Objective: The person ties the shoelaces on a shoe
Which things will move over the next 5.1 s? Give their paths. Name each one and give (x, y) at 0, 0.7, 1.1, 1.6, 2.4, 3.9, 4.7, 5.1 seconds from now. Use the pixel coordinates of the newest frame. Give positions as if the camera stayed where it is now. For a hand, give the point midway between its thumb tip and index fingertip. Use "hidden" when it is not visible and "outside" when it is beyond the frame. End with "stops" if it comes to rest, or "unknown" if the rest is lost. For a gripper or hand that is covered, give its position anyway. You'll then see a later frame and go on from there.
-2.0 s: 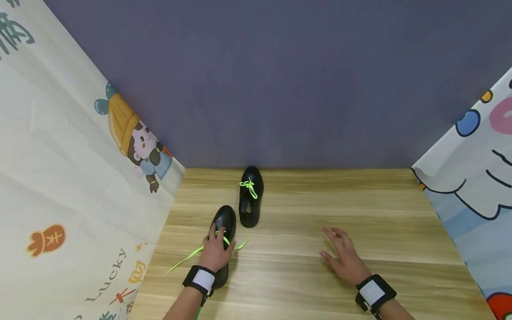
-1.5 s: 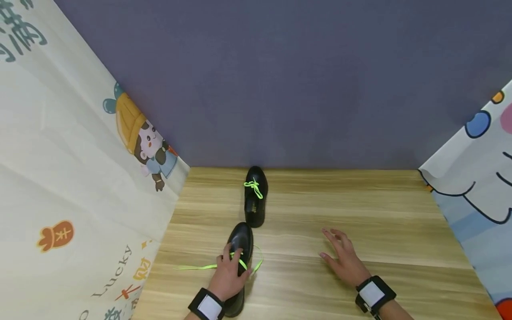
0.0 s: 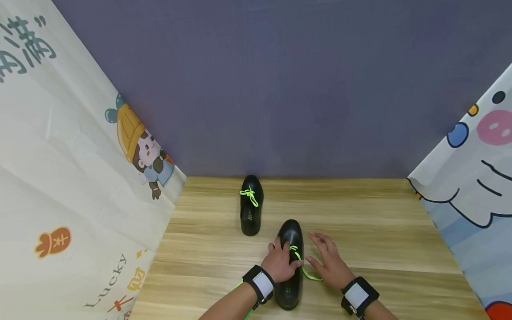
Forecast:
black leather shoe: (290, 263) (293, 252) stops
neon green shoelace: (295, 252) (297, 240) (294, 239) (293, 238) stops
left hand: (297, 255) (299, 242) (293, 234) (261, 216) (258, 228) (274, 230) (287, 224) (290, 223)
right hand: (310, 248) (313, 245) (315, 240) (329, 223) (339, 226) (315, 238) (312, 222) (302, 224)

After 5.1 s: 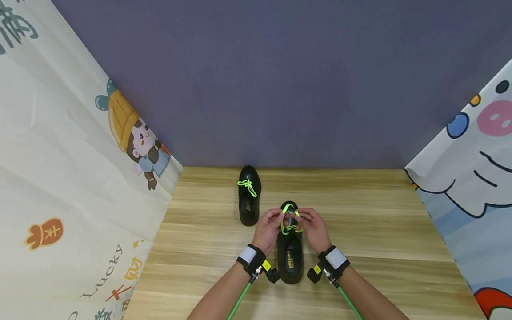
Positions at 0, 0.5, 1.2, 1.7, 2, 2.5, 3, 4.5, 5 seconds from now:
left hand: (287, 214) (290, 218) (291, 222) (293, 225) (292, 225) (287, 226) (265, 234) (282, 237) (279, 242)
right hand: (300, 216) (296, 220) (290, 228) (292, 228) (295, 227) (302, 228) (332, 227) (306, 242) (307, 245)

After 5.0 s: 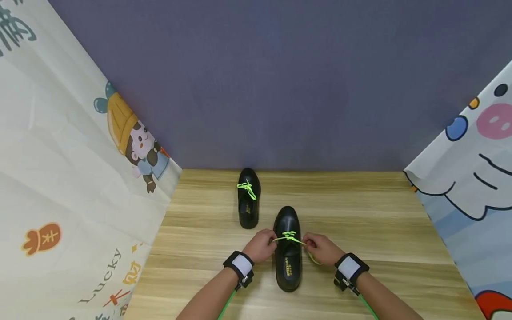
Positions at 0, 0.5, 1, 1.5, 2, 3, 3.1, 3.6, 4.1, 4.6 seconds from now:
left hand: (279, 245) (277, 237) (284, 228) (286, 227) (287, 229) stops
right hand: (307, 247) (308, 241) (299, 230) (296, 225) (296, 227) (290, 231) (291, 232) (290, 234) stops

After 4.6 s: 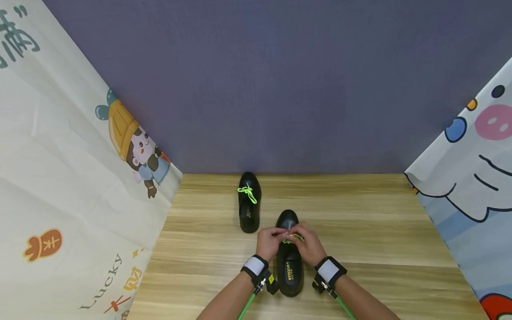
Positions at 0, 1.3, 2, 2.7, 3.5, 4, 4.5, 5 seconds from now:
left hand: (290, 234) (271, 246) (277, 240) (286, 238) (279, 235) (284, 243) (283, 247) (275, 248)
right hand: (290, 239) (309, 251) (306, 248) (299, 248) (311, 239) (297, 251) (301, 249) (308, 250)

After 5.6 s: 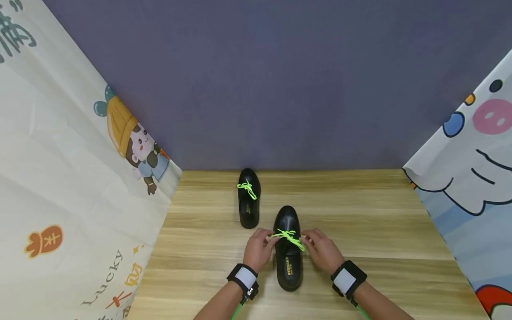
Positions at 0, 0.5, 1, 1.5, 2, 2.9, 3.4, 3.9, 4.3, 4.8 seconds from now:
black leather shoe: (288, 249) (289, 246) (288, 245) (283, 250) (268, 262) (232, 260) (224, 229) (223, 214) (224, 207) (226, 201)
neon green shoelace: (288, 236) (292, 238) (292, 237) (287, 244) (270, 257) (234, 255) (226, 222) (226, 208) (227, 202) (229, 196)
left hand: (280, 238) (306, 236) (305, 242) (297, 250) (280, 263) (244, 255) (234, 223) (234, 209) (235, 202) (235, 197)
right hand: (306, 239) (319, 231) (322, 233) (327, 232) (331, 230) (329, 227) (330, 229) (329, 230) (328, 235) (331, 236)

